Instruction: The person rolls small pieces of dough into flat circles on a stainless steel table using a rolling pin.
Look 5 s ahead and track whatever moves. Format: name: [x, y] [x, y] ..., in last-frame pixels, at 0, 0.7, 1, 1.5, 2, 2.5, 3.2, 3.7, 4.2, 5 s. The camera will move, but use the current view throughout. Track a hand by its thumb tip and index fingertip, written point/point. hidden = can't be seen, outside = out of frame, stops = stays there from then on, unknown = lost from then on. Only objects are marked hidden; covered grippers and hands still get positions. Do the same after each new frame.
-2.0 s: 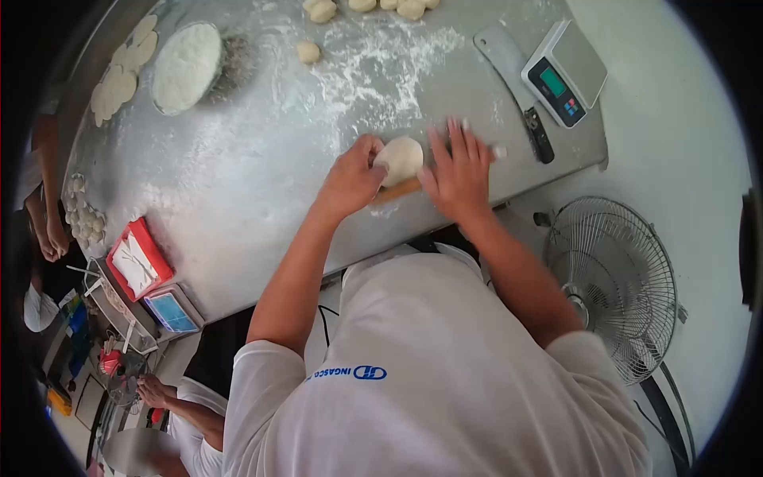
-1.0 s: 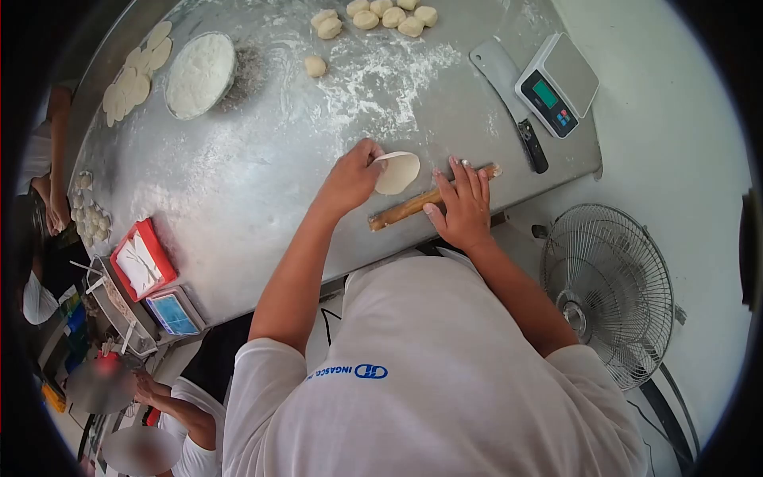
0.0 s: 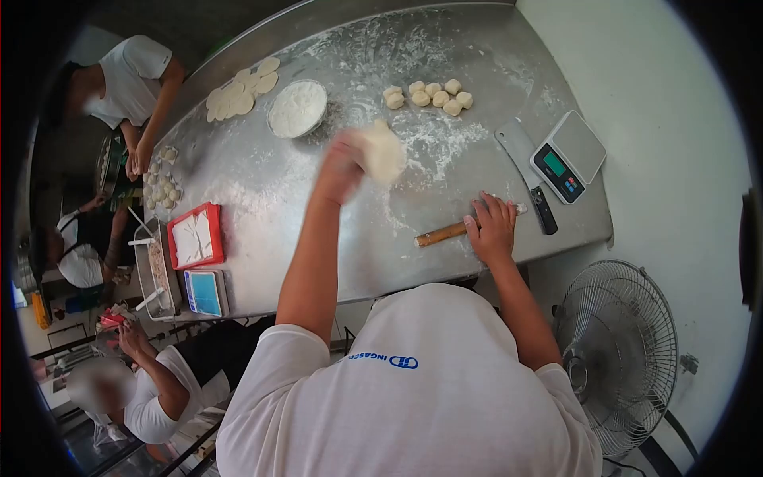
wooden rolling pin: [470, 225] [471, 225] [468, 224] [421, 199] [440, 205] [475, 240] [505, 351] [507, 370] [507, 362] [497, 378]
small dough piece: [380, 125] [392, 132] [383, 178] [376, 240] [408, 188] [483, 210] [536, 360] [536, 381] [545, 363] [529, 388]
left hand: [364, 140]/[373, 137] [386, 141]/[390, 125] [390, 183]/[382, 176] [382, 239]/[380, 229] [413, 188]/[409, 180] [482, 213]/[485, 207] [540, 360]/[545, 354] [536, 386]/[541, 378] [551, 364]/[552, 360] [533, 388]/[537, 384]
right hand: [469, 219]/[476, 203] [469, 220]/[477, 204] [468, 234]/[470, 212] [420, 211]/[418, 193] [440, 215]/[440, 196] [468, 245]/[473, 244] [495, 352]/[515, 343] [498, 369]/[514, 369] [497, 360]/[509, 363] [487, 376]/[500, 378]

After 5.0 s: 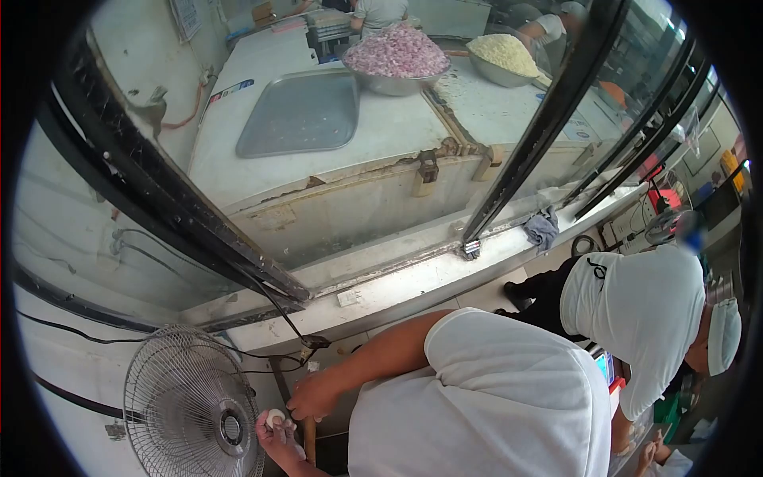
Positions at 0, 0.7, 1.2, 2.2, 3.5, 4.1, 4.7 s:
wooden rolling pin: [310, 416] [318, 430] [314, 431] [322, 441] outside outside outside
small dough piece: [275, 419] [286, 434] [288, 442] [293, 455] outside outside outside
left hand: [271, 416]/[265, 411] [287, 429]/[275, 424] [281, 437]/[274, 436] [285, 448]/[279, 445] outside outside outside
right hand: [322, 420]/[307, 414] [331, 434]/[316, 428] [328, 435]/[312, 430] [335, 444]/[319, 439] outside outside outside

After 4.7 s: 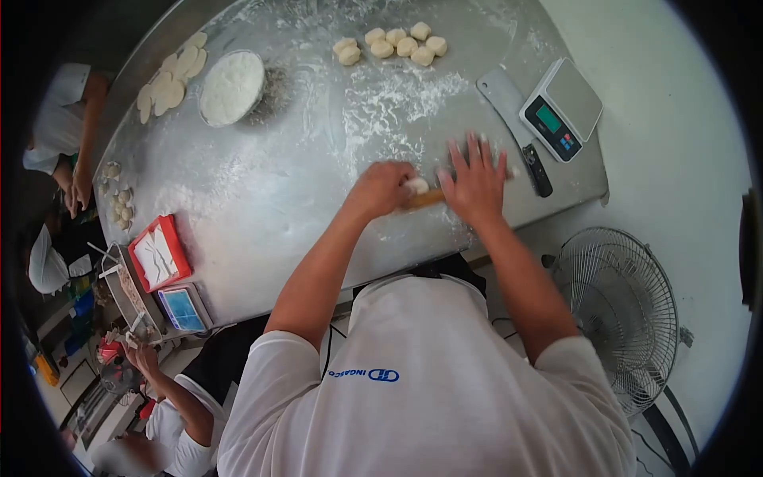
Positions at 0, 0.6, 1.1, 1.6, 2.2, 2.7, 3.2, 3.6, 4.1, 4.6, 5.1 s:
wooden rolling pin: [455, 191] [450, 179] [454, 197] [455, 214] [447, 202] [454, 214] [455, 219] [446, 175] [445, 165] [447, 166] [444, 176]
small dough piece: [415, 186] [419, 182] [425, 193] [428, 199] [424, 195] [423, 200] [423, 195] [420, 183] [416, 172] stops
left hand: [410, 188]/[408, 178] [410, 180]/[402, 169] [411, 187]/[402, 181] [417, 193]/[408, 188] [411, 193]/[405, 186] [409, 194]/[406, 191] [415, 186]/[411, 183] [414, 170]/[411, 162] [414, 170]/[407, 152] [409, 172]/[402, 163] [407, 182]/[399, 166]
right hand: [443, 175]/[454, 143] [431, 158]/[447, 127] [438, 189]/[450, 157] [443, 212]/[454, 180] [436, 193]/[446, 160] [448, 214]/[454, 182] [446, 212]/[454, 180] [423, 142]/[435, 111] [420, 130]/[433, 98] [419, 134]/[431, 103] [421, 152]/[429, 120]

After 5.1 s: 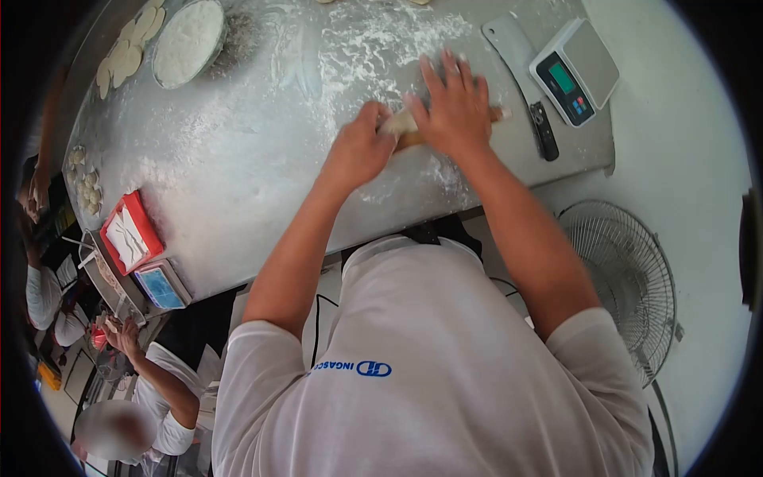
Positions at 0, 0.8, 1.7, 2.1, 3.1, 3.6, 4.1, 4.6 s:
wooden rolling pin: [439, 130] [434, 154] [456, 158] [455, 157] [456, 157] [455, 156] [457, 155] [447, 132]
small dough piece: [401, 125] [411, 137] [99, 115] stops
small dough piece: outside outside outside [282, 28] [269, 60] [192, 37] [201, 40] [399, 137]
small dough piece: outside outside outside [284, 19] [278, 54] [267, 54] stops
left hand: [394, 136]/[386, 117] [394, 142]/[390, 134] outside [289, 26]/[263, 29] [278, 63]/[274, 49] [193, 35]/[196, 26] [202, 32]/[193, 35] [400, 126]/[388, 115]
right hand: [412, 101]/[423, 64] [431, 138]/[435, 106] [458, 147]/[464, 124] [458, 145]/[463, 122] [459, 144]/[464, 122] [459, 144]/[464, 123] [452, 148]/[462, 125] [426, 107]/[445, 69]

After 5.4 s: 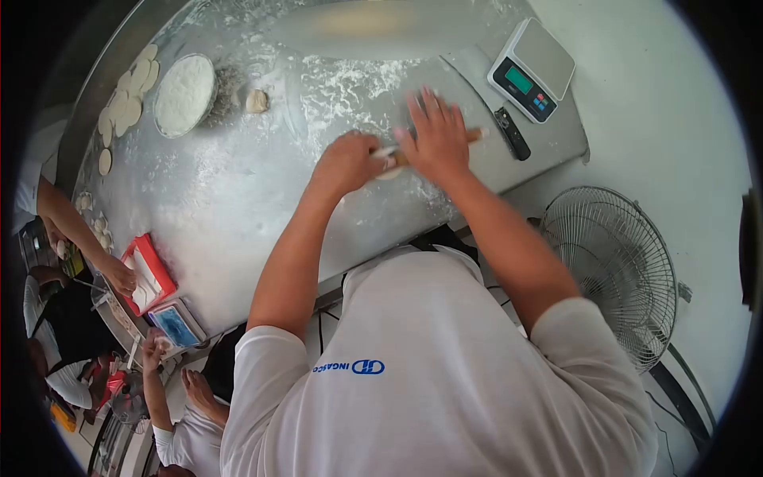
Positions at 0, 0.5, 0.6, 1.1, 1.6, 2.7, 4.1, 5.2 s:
wooden rolling pin: [426, 149] [426, 147] [427, 176] [423, 167] [417, 152] [413, 159] [413, 174] [426, 173]
small dough piece: [387, 163] [384, 155] [390, 162] [387, 161] [385, 158] [381, 154] [381, 167] [108, 143]
left hand: [387, 158]/[375, 150] [382, 147]/[373, 141] [382, 160]/[375, 152] [376, 163]/[367, 154] [375, 147]/[368, 136] [371, 157]/[368, 143] [359, 172]/[355, 158] [255, 103]/[246, 94]
right hand: [399, 132]/[410, 96] [396, 122]/[411, 88] [413, 176]/[422, 141] [401, 154]/[411, 118] [388, 125]/[401, 89] [385, 129]/[393, 93] [395, 166]/[401, 129] [421, 169]/[422, 146]

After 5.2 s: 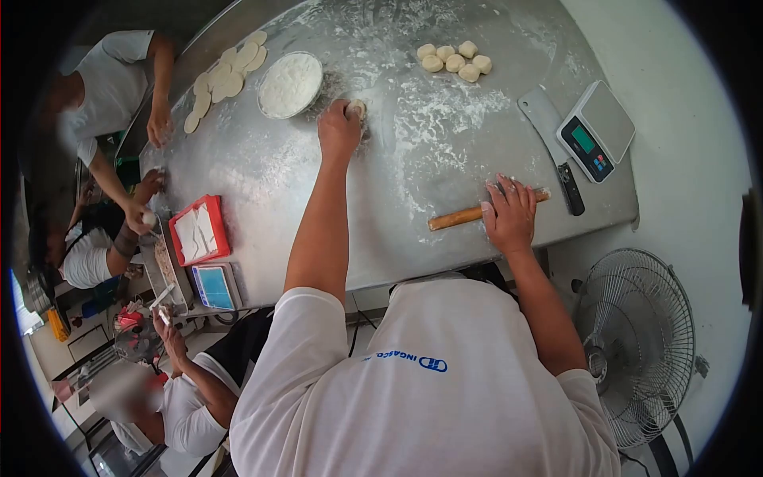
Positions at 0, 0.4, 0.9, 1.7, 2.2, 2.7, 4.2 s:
wooden rolling pin: [490, 209] [490, 208] [490, 210] [488, 178] [488, 188] [490, 207] [485, 204]
small dough piece: [355, 112] [315, 87] [309, 88] [448, 184] [453, 188] [456, 200] [458, 185]
left hand: [353, 111]/[346, 101] [314, 89]/[311, 83] [317, 87]/[314, 83] [444, 173]/[445, 164] [443, 185]/[440, 177] [448, 193]/[441, 189] [449, 186]/[448, 176]
right hand: [486, 204]/[491, 184] [487, 204]/[492, 185] [488, 204]/[493, 185] [465, 142]/[480, 113] [466, 167]/[478, 137] [471, 197]/[484, 167] [474, 200]/[485, 170]

